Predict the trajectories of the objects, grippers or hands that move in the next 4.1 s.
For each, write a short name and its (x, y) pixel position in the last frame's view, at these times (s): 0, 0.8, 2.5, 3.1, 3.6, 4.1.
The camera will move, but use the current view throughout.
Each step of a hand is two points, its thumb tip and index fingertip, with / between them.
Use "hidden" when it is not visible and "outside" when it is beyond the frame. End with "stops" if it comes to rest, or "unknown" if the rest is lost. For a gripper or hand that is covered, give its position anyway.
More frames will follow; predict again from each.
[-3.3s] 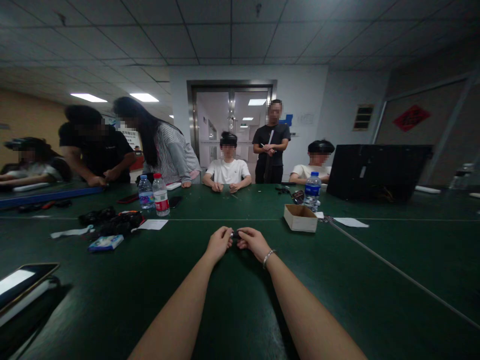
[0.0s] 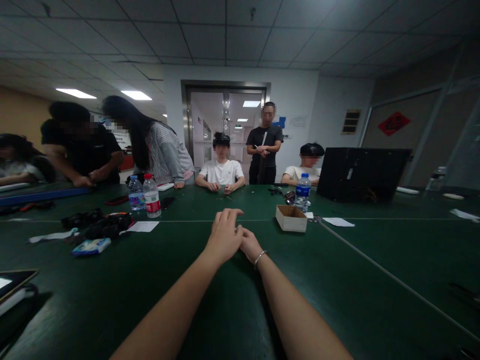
left hand: (239, 226)/(244, 217) (222, 231)/(225, 237) (227, 238)/(228, 240) (227, 239)/(228, 241) (227, 239)/(228, 239) (227, 235)/(225, 235)

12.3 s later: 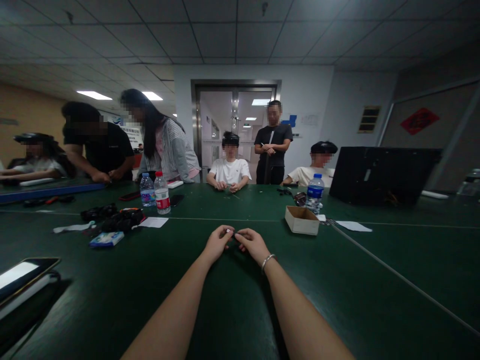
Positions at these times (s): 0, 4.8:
small black cylindrical connector with metal tip: (233, 234) (332, 297)
left hand: (233, 231)/(233, 230) (188, 275)/(196, 256)
right hand: (235, 236)/(238, 234) (328, 309)/(321, 303)

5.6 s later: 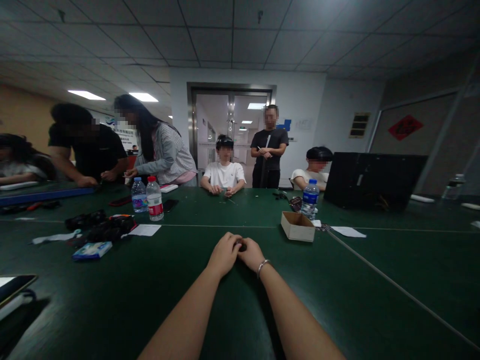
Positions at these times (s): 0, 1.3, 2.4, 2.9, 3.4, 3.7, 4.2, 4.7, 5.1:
small black cylindrical connector with metal tip: (241, 245) (236, 242) (236, 242) (235, 243) (236, 243) (235, 241) stops
left hand: (238, 244)/(242, 240) (232, 240)/(233, 237) (233, 242)/(233, 239) (233, 238)/(232, 243) (231, 231)/(231, 248) (231, 232)/(231, 244) (234, 238)/(234, 237) (234, 235)/(232, 240) (230, 231)/(230, 246)
right hand: (237, 251)/(234, 247) (239, 242)/(239, 235) (239, 238)/(239, 242) (236, 241)/(238, 239) (238, 248)/(240, 238) (237, 245)/(239, 238) (239, 239)/(241, 236) (238, 241)/(239, 234) (237, 243)/(238, 233)

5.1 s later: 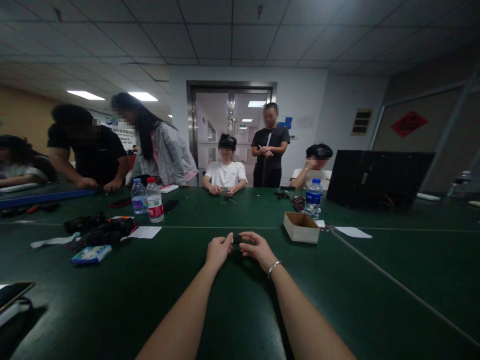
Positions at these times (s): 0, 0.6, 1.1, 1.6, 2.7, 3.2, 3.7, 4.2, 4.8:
left hand: (232, 233)/(232, 248) (235, 237)/(235, 239) (235, 237)/(234, 243) (236, 239)/(234, 239) (235, 236)/(233, 244) (236, 241)/(235, 235) (235, 237)/(234, 242) (233, 233)/(233, 247) (226, 232)/(229, 250)

